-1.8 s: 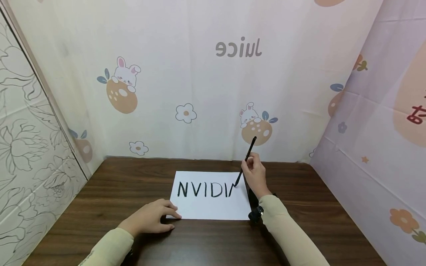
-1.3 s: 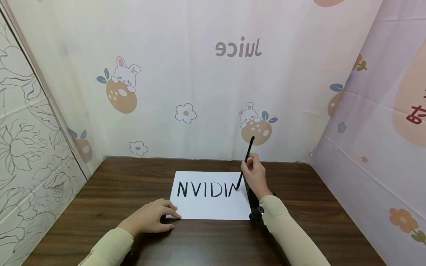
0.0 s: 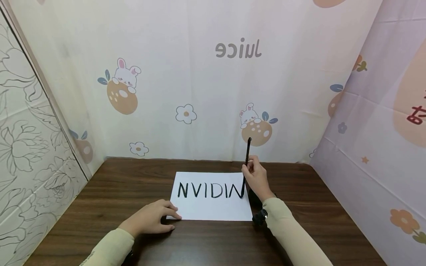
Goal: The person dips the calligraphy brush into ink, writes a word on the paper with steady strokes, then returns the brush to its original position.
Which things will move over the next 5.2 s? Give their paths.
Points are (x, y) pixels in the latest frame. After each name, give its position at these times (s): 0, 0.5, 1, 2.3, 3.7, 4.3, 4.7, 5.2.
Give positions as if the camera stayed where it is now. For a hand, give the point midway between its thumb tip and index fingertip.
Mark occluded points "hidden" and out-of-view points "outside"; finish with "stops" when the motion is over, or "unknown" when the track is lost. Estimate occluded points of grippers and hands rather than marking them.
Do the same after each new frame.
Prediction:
black calligraphy brush: (246, 168) (248, 164) (245, 163) (242, 165) (244, 164) (248, 161) (252, 158) (262, 156)
right hand: (252, 164) (253, 161) (251, 160) (248, 162) (250, 161) (254, 158) (259, 153) (267, 153)

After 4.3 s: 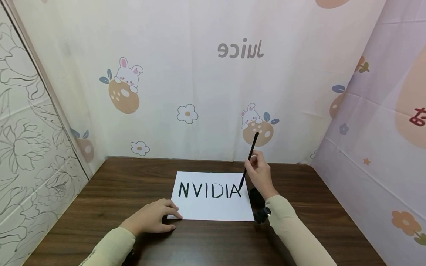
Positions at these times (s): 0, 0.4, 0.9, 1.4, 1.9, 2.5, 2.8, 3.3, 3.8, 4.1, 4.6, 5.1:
black calligraphy brush: (249, 161) (253, 158) (263, 157) (272, 163) (273, 174) (272, 185) (271, 188) (270, 190) (270, 193) stops
right hand: (255, 158) (260, 154) (269, 153) (277, 157) (278, 162) (276, 175) (274, 178) (273, 181) stops

